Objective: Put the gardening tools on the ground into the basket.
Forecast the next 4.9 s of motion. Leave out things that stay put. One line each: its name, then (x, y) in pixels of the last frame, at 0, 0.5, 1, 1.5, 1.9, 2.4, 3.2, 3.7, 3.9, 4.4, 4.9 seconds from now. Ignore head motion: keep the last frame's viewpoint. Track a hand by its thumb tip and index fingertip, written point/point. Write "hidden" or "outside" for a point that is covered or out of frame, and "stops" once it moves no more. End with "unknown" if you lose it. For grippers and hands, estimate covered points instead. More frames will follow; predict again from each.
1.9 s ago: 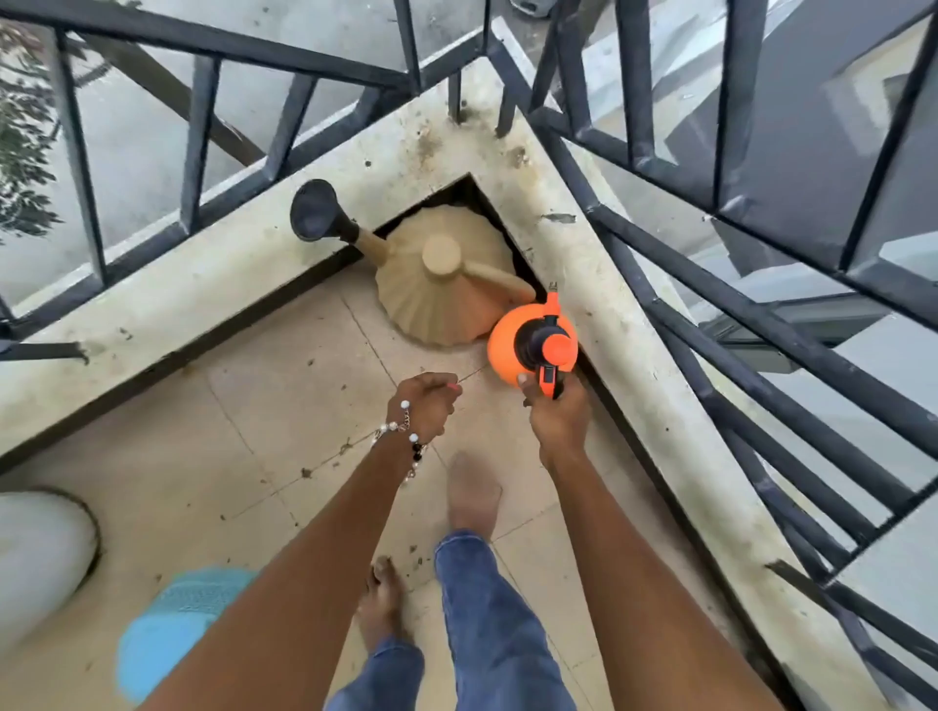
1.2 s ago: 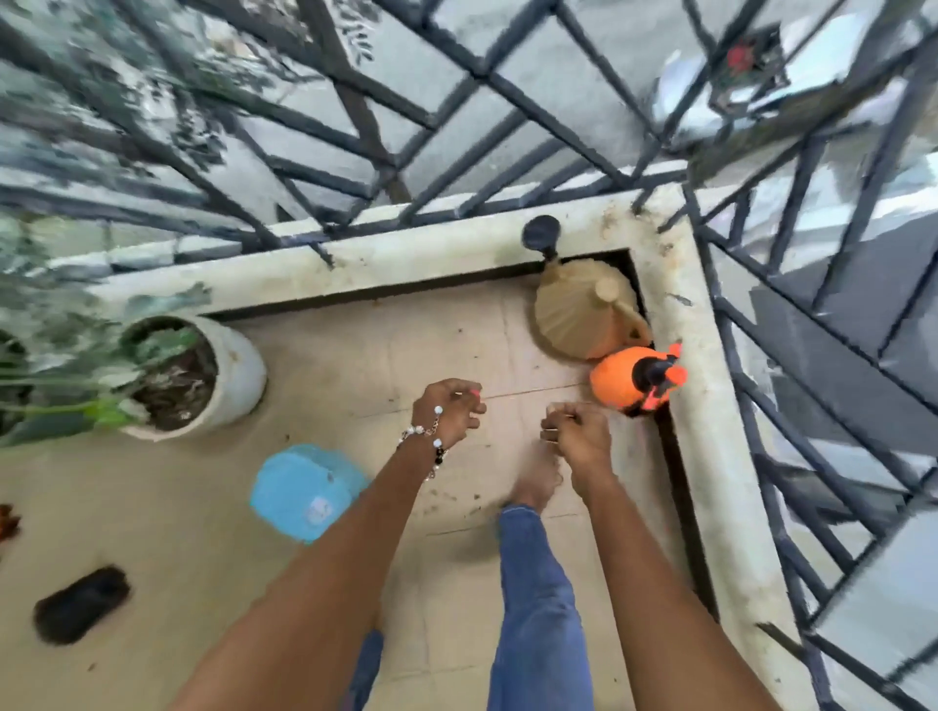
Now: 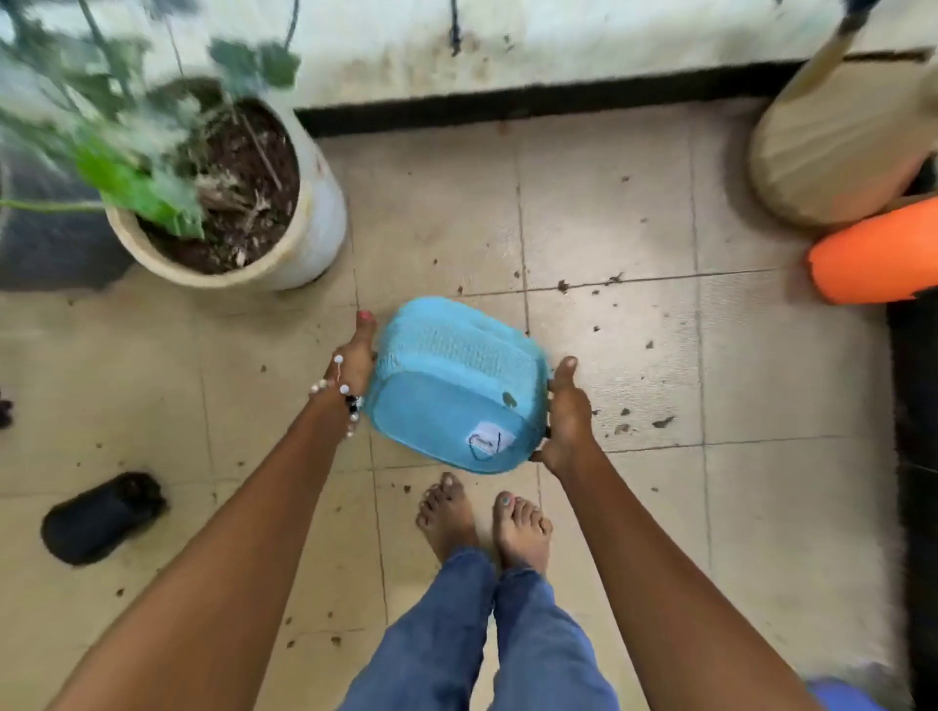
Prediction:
light blue plastic basket: (457, 386) (846, 468) (913, 440) (866, 411) (899, 414) stops
left hand: (427, 456)/(430, 454) outside/(884, 353) (927, 374)/(903, 345) (735, 495)/(736, 525) outside unknown
right hand: (567, 355)/(525, 385) outside outside (902, 495)/(907, 503) outside unknown

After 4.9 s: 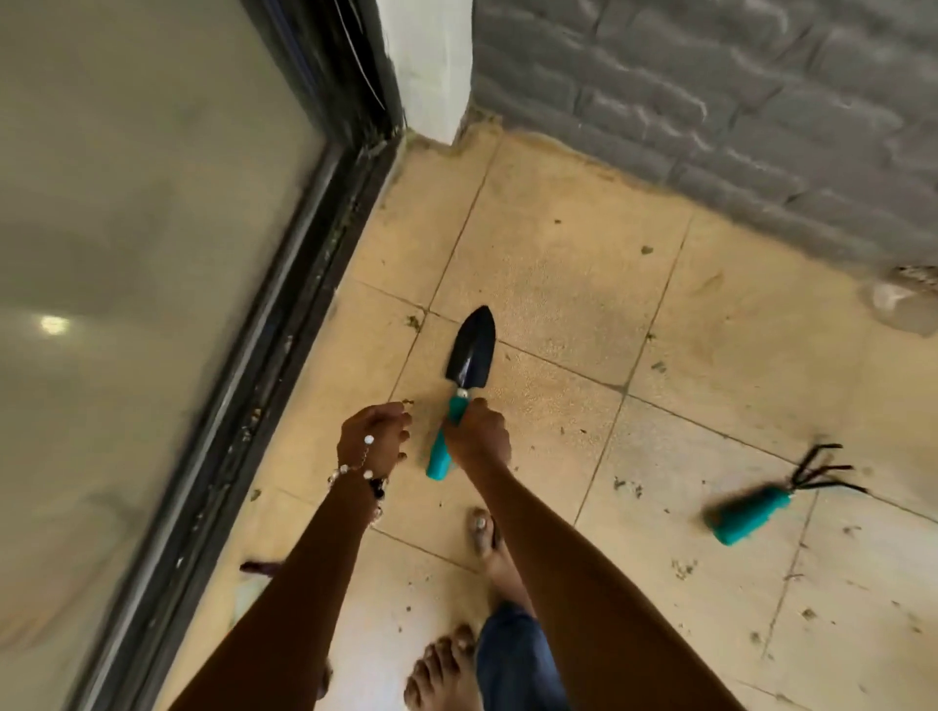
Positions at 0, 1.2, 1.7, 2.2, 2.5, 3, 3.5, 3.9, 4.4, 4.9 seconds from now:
hand trowel with teal handle: (462, 388) outside hidden hidden hidden hidden hidden outside outside hidden
left hand: (400, 421)/(411, 413) outside/(786, 707) unknown
right hand: (444, 415)/(468, 413) outside unknown

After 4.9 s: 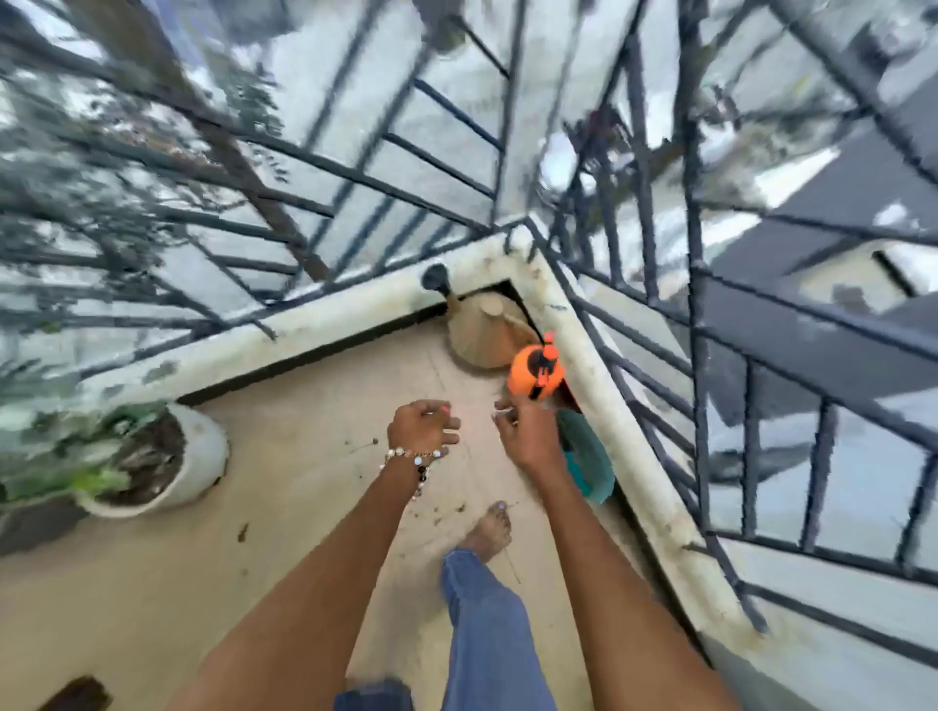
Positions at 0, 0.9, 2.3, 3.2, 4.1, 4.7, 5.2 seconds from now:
three-prong hand cultivator with teal handle: outside outside outside outside outside outside (440, 678)
left hand: (445, 415)/(451, 412) outside outside outside outside outside (418, 583)/(430, 574)
right hand: (496, 419)/(497, 410) outside outside outside outside outside outside

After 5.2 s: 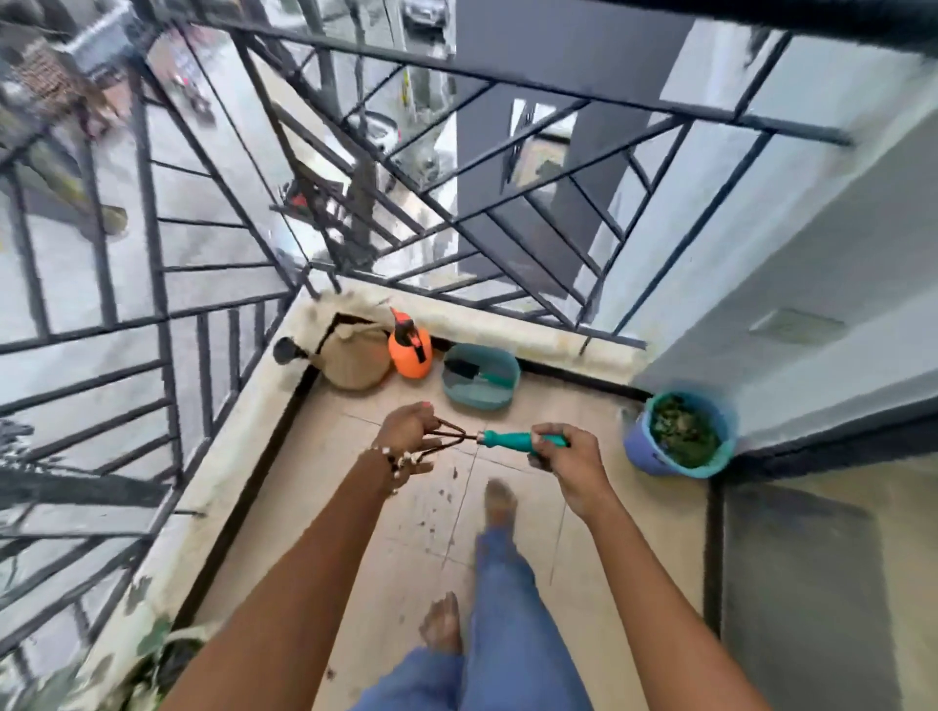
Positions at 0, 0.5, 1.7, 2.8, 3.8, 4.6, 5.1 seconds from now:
three-prong hand cultivator with teal handle: (485, 438) (487, 369) (469, 362) hidden hidden hidden hidden
left hand: (433, 410)/(438, 410) (453, 349)/(457, 347) (429, 357)/(433, 352) outside unknown
right hand: (533, 446)/(531, 439) (512, 368)/(509, 362) (476, 350)/(473, 346) outside outside outside outside

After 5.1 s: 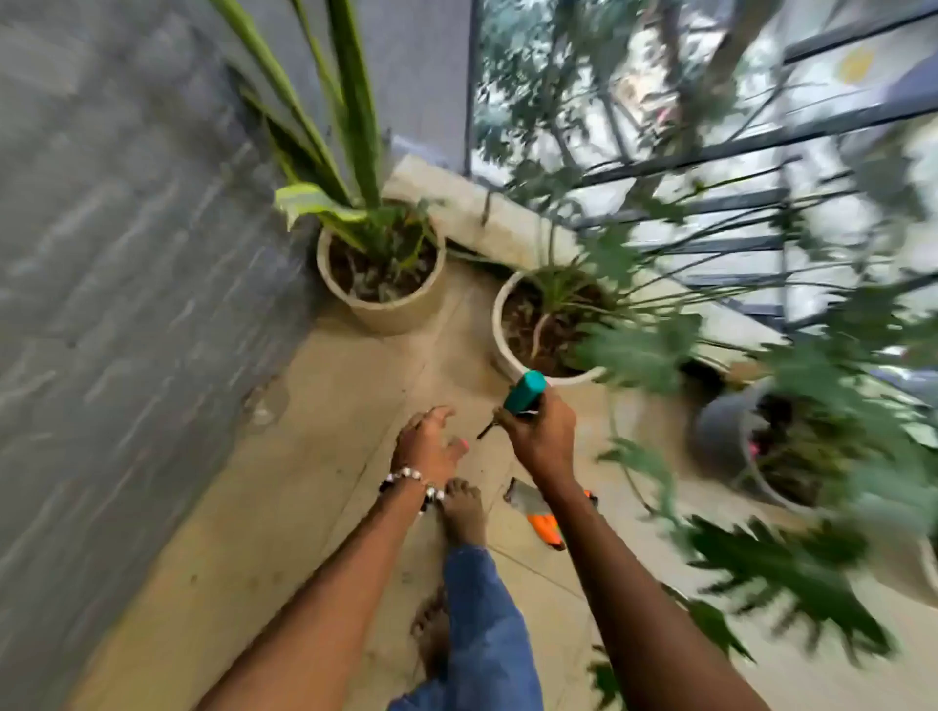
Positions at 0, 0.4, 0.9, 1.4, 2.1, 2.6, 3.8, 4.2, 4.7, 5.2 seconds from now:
thin weeder with teal handle: (517, 400) outside hidden hidden outside outside hidden hidden hidden hidden
left hand: (462, 445)/(455, 417) outside/(922, 637) unknown
right hand: (497, 413)/(519, 404) outside unknown

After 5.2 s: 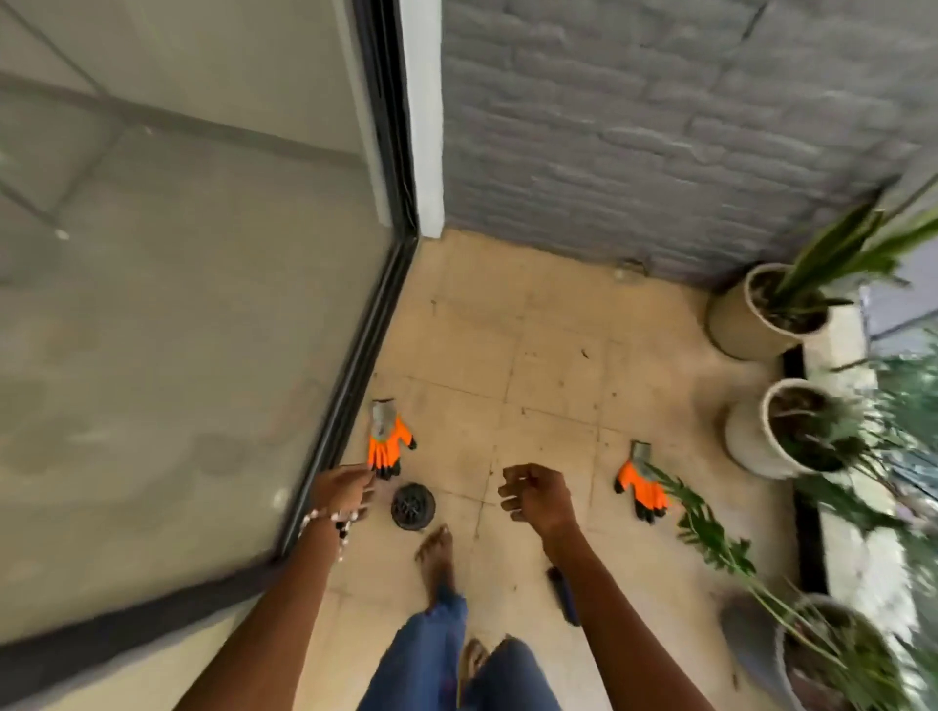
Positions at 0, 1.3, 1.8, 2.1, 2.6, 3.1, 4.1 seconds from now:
orange and grey gardening glove: (388, 438) (481, 406) (559, 425) (568, 421) (605, 388) outside hidden
orange and grey gardening glove: (642, 481) (642, 481) (636, 477) (612, 479) (647, 439) outside hidden
left hand: (369, 473)/(373, 475) (486, 393)/(480, 400) (559, 412)/(559, 416) (576, 409)/(571, 413) (618, 377)/(610, 386) outside unknown
right hand: (522, 488)/(503, 483) (549, 425)/(543, 419) (628, 464)/(651, 461) (622, 464)/(624, 469) (665, 421)/(664, 431) outside unknown

